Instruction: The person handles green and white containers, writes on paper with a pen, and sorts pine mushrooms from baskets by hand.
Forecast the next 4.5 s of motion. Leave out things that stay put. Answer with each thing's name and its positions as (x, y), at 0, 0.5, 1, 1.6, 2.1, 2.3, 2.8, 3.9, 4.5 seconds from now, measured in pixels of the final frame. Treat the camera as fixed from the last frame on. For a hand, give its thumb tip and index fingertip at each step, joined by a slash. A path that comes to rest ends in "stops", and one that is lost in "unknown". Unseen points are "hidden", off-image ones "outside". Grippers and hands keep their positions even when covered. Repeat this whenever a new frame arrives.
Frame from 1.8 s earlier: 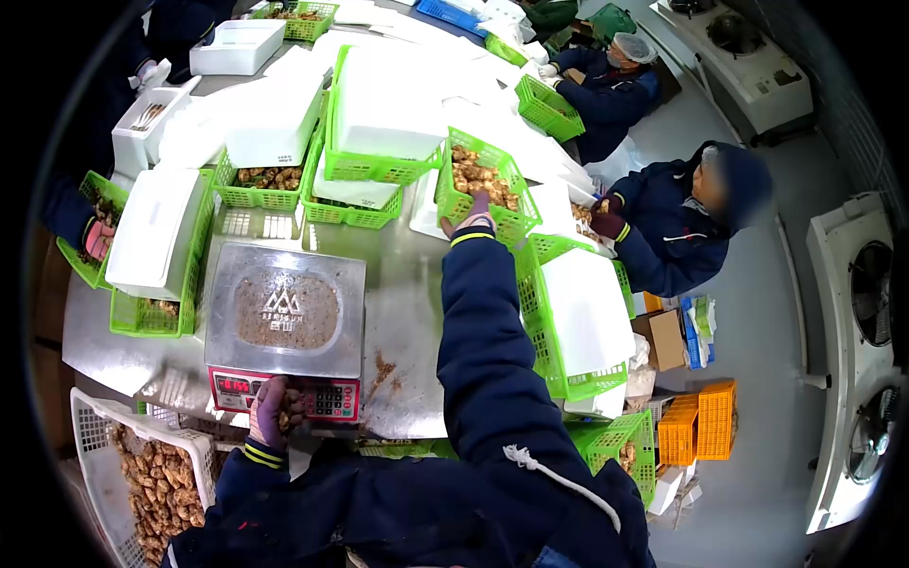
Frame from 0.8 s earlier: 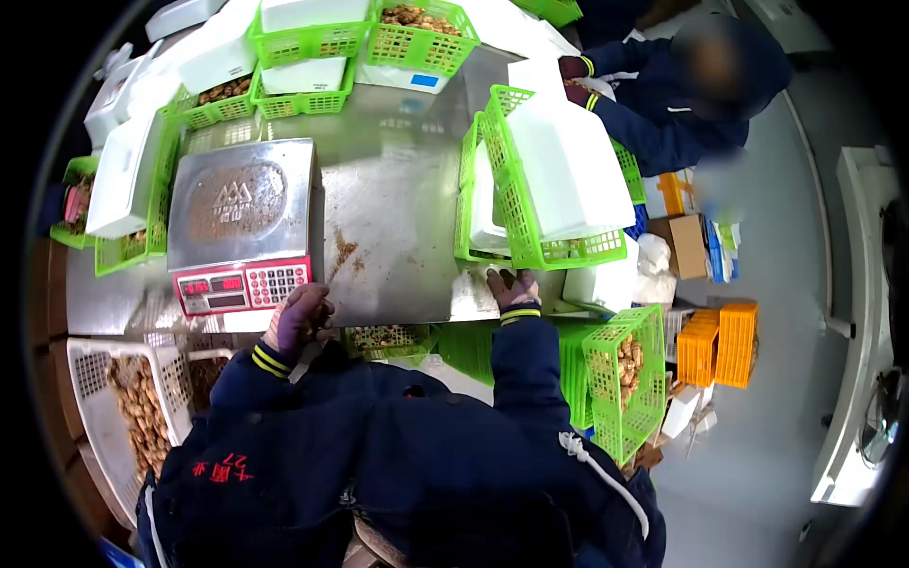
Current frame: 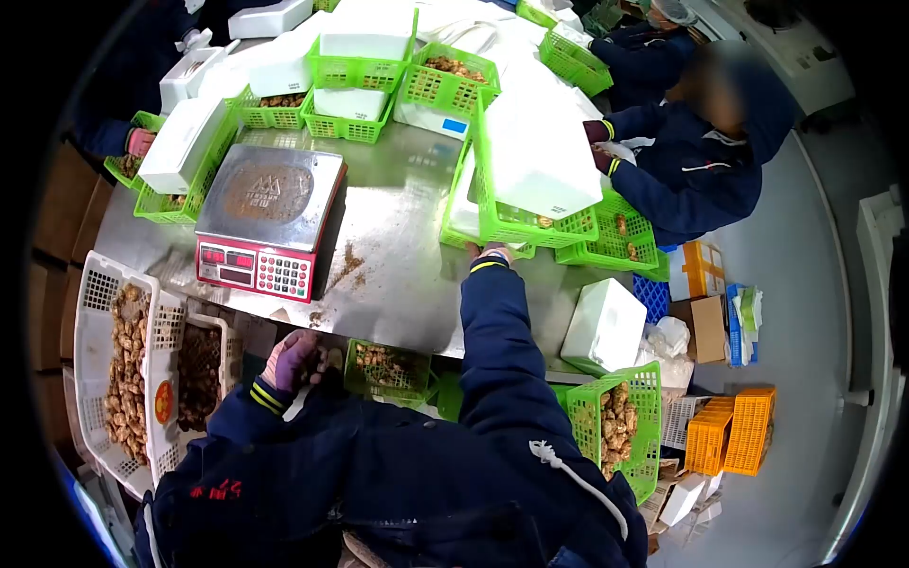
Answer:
stack of green baskets with white foam boxes: (528, 170) (462, 178) (442, 168) stops
green basket of mushrooms: (616, 426) (616, 426) (616, 426) (607, 415) (480, 304) (486, 310) (486, 310) hidden hidden
green plastic basket: hidden hidden hidden hidden (626, 432) (626, 432) (605, 438) (407, 384) (241, 191)
handful of pine mushrooms: (315, 364) (317, 316) (368, 327) (445, 408) (374, 355) (379, 350) hidden (226, 428) (108, 456)
left hand: (309, 337)/(320, 337) (323, 295)/(330, 300) (386, 306)/(393, 311) (464, 389)/(466, 390) (381, 327)/(389, 325) (393, 326)/(392, 322) (621, 412)/(616, 403) (228, 425)/(234, 373) (92, 448)/(88, 430)
right hand: (464, 244)/(492, 231) (412, 237)/(419, 229) (569, 393)/(580, 374) (617, 500)/(620, 482) (544, 346)/(548, 338) (557, 336)/(571, 324) (590, 464)/(597, 465) (461, 398)/(441, 381) (247, 192)/(232, 212)

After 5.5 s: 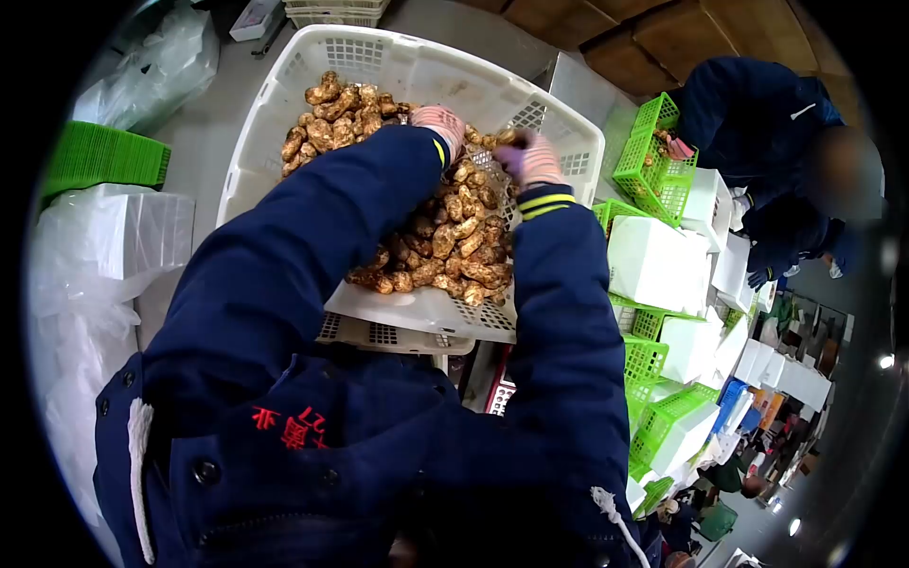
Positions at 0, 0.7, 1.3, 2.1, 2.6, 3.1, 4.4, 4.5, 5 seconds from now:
handful of pine mushrooms: (504, 141) (452, 135) (486, 125) (501, 105) (538, 231) (515, 241) hidden hidden hidden
left hand: (441, 143)/(442, 135) (387, 58)/(396, 54) (420, 194)/(422, 182) (398, 124)/(399, 104) (439, 158)/(437, 146) (492, 247)/(485, 241) (453, 207)/(465, 199) (474, 204)/(460, 191) (463, 168)/(473, 161)
right hand: (497, 153)/(505, 133) (448, 146)/(459, 127) (479, 138)/(483, 124) (493, 113)/(491, 98) (544, 231)/(539, 214) (509, 270)/(528, 219) (497, 257)/(504, 238) (485, 243)/(494, 220) (530, 182)/(524, 180)

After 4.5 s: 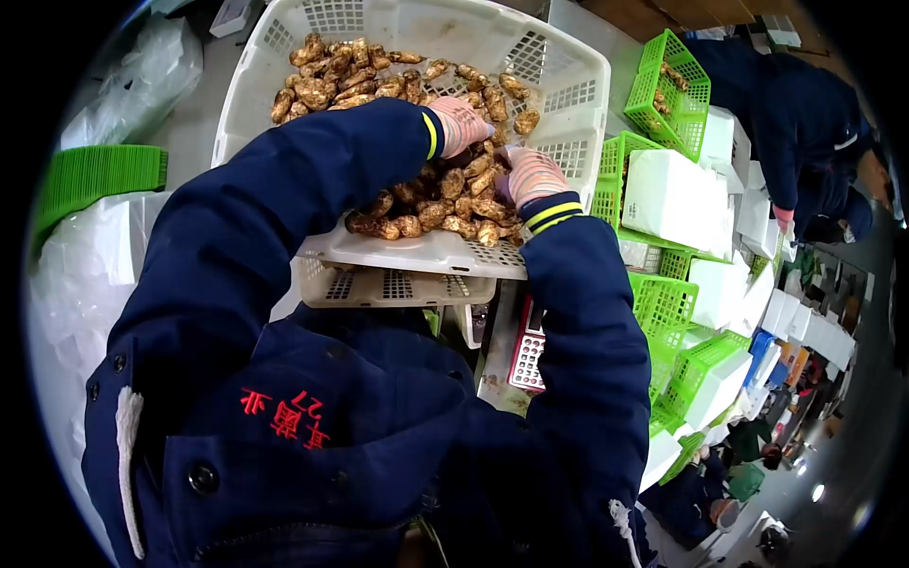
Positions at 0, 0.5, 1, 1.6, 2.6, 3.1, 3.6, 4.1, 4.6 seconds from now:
handful of pine mushrooms: hidden (527, 118) (528, 123) (529, 128) (599, 141) (601, 153) (602, 165) (603, 178) (657, 364)
left hand: (479, 140)/(463, 130) (462, 104)/(472, 96) (470, 38)/(482, 35) (479, 73)/(485, 81) (483, 147)/(482, 138) (451, 55)/(474, 36) (436, 32)/(461, 23) (475, 132)/(476, 130) (473, 74)/(488, 55)
right hand: (495, 179)/(502, 156) (535, 109)/(529, 109) (470, 171)/(484, 154) (516, 136)/(522, 128) (629, 145)/(625, 115) (521, 128)/(523, 109) (492, 135)/(505, 117) (631, 171)/(610, 151) (648, 351)/(660, 357)

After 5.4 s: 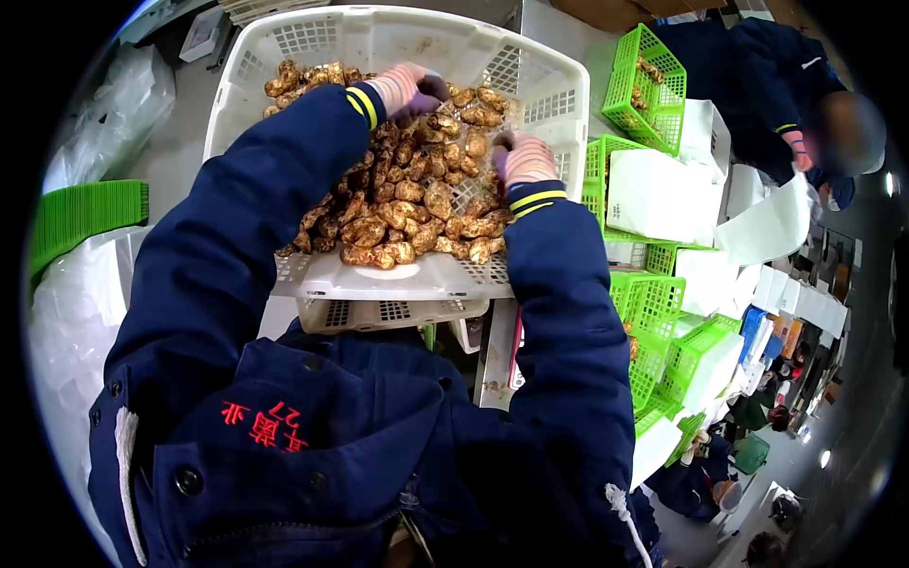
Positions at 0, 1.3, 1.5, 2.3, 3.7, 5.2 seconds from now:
handful of pine mushrooms: hidden (435, 144) (509, 121) (533, 139) hidden hidden
handful of pine mushrooms: hidden hidden hidden hidden (513, 141) (530, 191)
left hand: (440, 110)/(445, 102) (395, 142)/(404, 126) (376, 162)/(382, 156) (432, 92)/(439, 74) (430, 130)/(452, 118) (468, 152)/(480, 146)
right hand: (489, 154)/(493, 148) (438, 151)/(436, 141) (517, 112)/(511, 86) (518, 153)/(522, 136) (503, 143)/(517, 129) (514, 172)/(520, 166)

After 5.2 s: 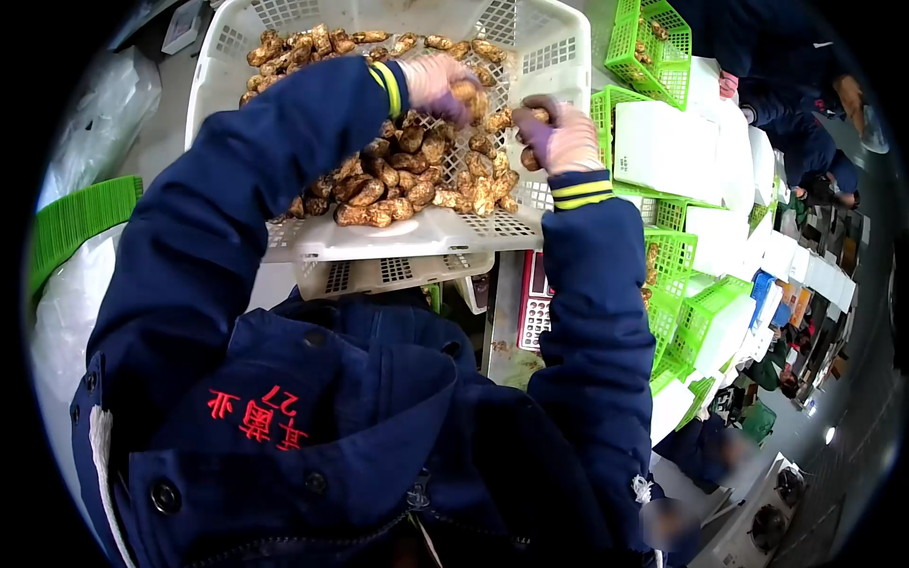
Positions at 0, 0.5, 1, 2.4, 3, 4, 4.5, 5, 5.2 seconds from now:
handful of pine mushrooms: (533, 139) (491, 110) (589, 251) (451, 391) hidden hidden hidden hidden hidden
handful of pine mushrooms: (467, 99) (448, 77) (571, 206) (571, 356) hidden hidden hidden hidden hidden
handful of pine mushrooms: hidden hidden hidden hidden hidden hidden hidden (543, 102) (490, 147)
handful of pine mushrooms: hidden hidden hidden hidden hidden hidden (418, 38) (445, 121) (424, 42)
left hand: (465, 103)/(477, 98) (465, 107)/(472, 98) (583, 241)/(598, 225) (574, 375)/(586, 352) (672, 282)/(662, 263) (426, 138)/(438, 129) (441, 59)/(457, 40) (460, 113)/(459, 116) (426, 40)/(452, 26)
right hand: (514, 120)/(521, 114) (475, 125)/(488, 98) (599, 244)/(608, 213) (461, 385)/(459, 382) (649, 369)/(648, 357) (498, 97)/(502, 83) (469, 192)/(483, 168) (563, 88)/(547, 65) (483, 150)/(497, 139)

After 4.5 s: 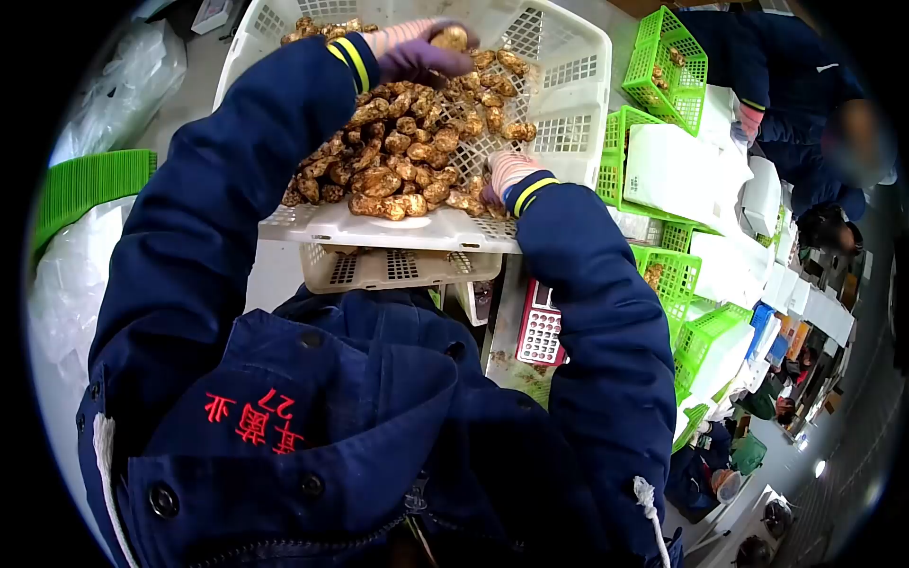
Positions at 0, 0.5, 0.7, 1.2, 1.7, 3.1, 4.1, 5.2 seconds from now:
handful of pine mushrooms: hidden (563, 112) (507, 155) (584, 182) hidden hidden hidden hidden
handful of pine mushrooms: (450, 40) (465, 125) (456, 44) (489, 124) hidden (632, 240) (691, 291) (703, 311)
single pine mushroom: hidden hidden hidden hidden hidden (512, 323) (649, 399) hidden
left hand: (471, 62)/(486, 46) (481, 118)/(480, 122) (458, 42)/(483, 33) (488, 146)/(495, 124) (473, 175)/(482, 173) (633, 260)/(638, 247) (706, 313)/(700, 304) (697, 340)/(704, 328)
right hand: (483, 196)/(498, 175) (583, 99)/(570, 78) (500, 157)/(514, 148) (587, 174)/(586, 160) (599, 220)/(604, 201) (527, 332)/(517, 316) (649, 411)/(656, 404) (635, 403)/(640, 397)

